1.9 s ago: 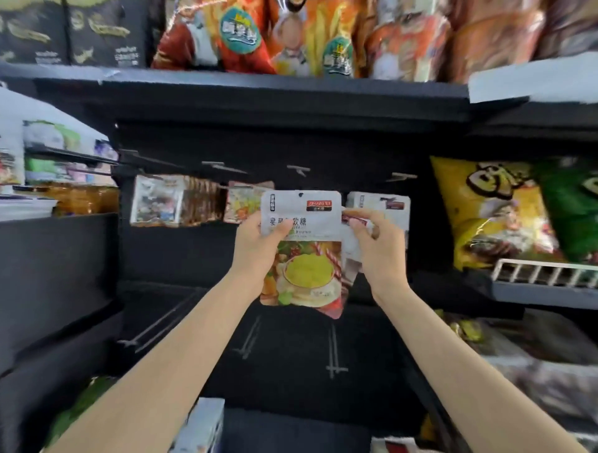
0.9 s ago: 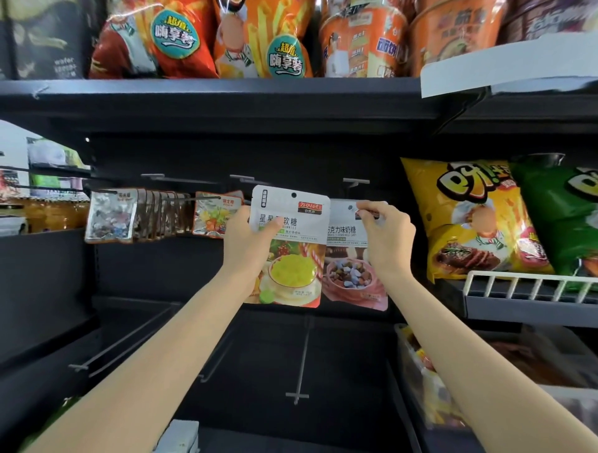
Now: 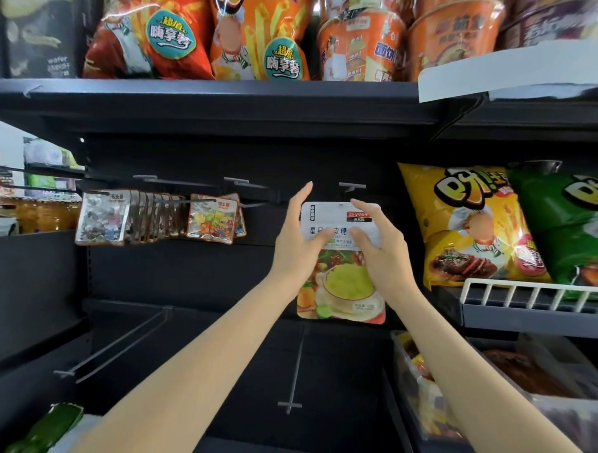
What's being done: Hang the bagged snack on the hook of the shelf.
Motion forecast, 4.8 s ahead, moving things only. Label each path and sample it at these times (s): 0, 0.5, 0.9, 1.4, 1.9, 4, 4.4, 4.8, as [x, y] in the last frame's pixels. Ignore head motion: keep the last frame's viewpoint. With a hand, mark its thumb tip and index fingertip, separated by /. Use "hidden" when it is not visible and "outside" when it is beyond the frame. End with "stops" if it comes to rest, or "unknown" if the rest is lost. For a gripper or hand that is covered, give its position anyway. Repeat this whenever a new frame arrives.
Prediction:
white candy pouch with pink cup picture: hidden hidden hidden hidden hidden outside outside [1, 301]
left hand: [334, 230]/[318, 186] [339, 233]/[335, 204] [337, 246]/[336, 205] [267, 240]/[269, 228] outside outside outside outside
right hand: [351, 224]/[352, 198] [360, 229]/[360, 204] [356, 248]/[359, 211] [286, 245]/[279, 233] outside outside unknown

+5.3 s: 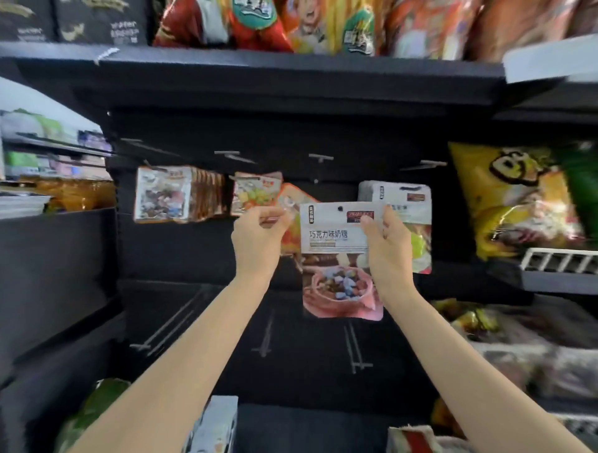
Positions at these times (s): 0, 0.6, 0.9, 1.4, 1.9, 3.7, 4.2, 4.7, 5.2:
orange-edged fruit candy packet: [292, 219] [361, 211] [365, 212] [374, 213] [357, 218] [237, 203] [247, 189] [244, 193] hidden
left hand: [289, 212]/[285, 211] [348, 197]/[344, 198] [351, 197]/[346, 197] [357, 193]/[349, 193] [342, 196]/[332, 198] [220, 197]/[221, 173] [256, 201]/[253, 178] [209, 214]/[214, 207] outside

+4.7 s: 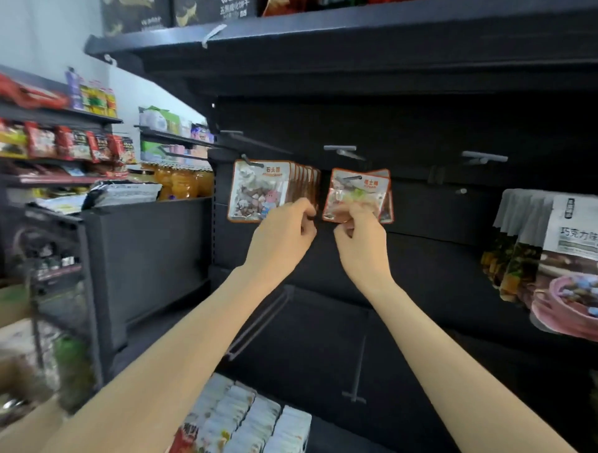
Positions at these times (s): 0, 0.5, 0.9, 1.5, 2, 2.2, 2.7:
left hand: [311, 218]/[317, 211] [3, 387]/[14, 384] outside outside outside outside outside

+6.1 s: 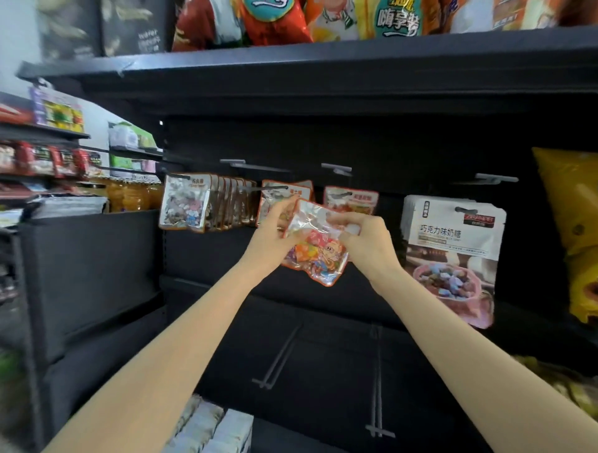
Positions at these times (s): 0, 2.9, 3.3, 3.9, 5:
left hand: [310, 231]/[301, 199] outside outside outside outside

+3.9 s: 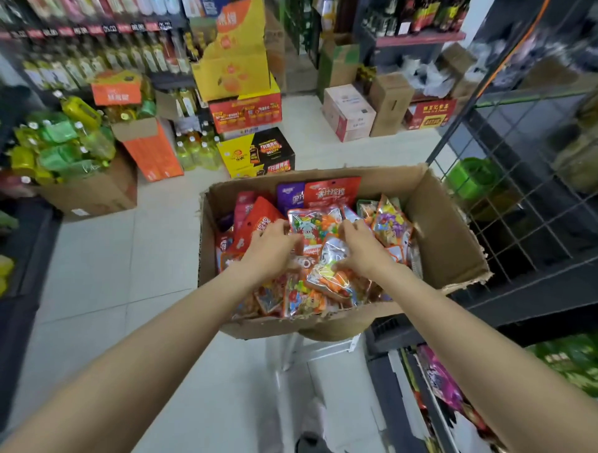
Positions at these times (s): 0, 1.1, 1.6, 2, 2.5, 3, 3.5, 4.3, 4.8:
red-edged jelly bean packet: [315, 228] [331, 157] outside hidden hidden hidden hidden hidden hidden
orange-edged fruit candy packet: [335, 271] [387, 205] outside hidden hidden hidden hidden hidden hidden
left hand: [303, 267]/[299, 247] [308, 138]/[308, 154] [594, 196]/[575, 165] unknown
right hand: [331, 273]/[342, 233] [390, 186]/[394, 192] outside unknown

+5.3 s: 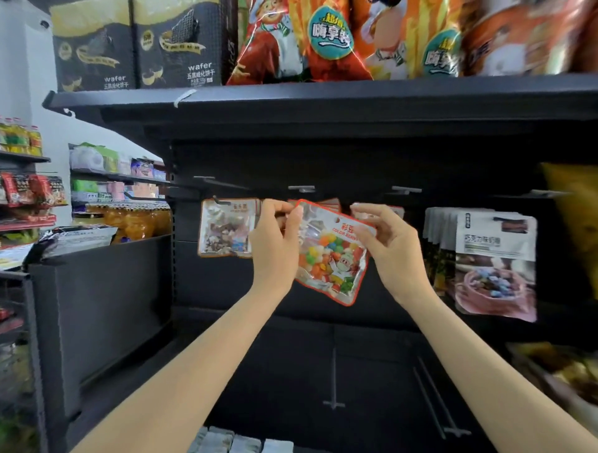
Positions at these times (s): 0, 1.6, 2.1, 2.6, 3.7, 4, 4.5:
red-edged jelly bean packet: [331, 252] [399, 245] [411, 221] [391, 224] hidden hidden hidden
left hand: [297, 207]/[293, 208] [368, 232]/[372, 204] [450, 207]/[433, 167] [361, 235]/[360, 228] outside outside outside
right hand: [357, 229]/[352, 212] [409, 216]/[398, 203] unknown

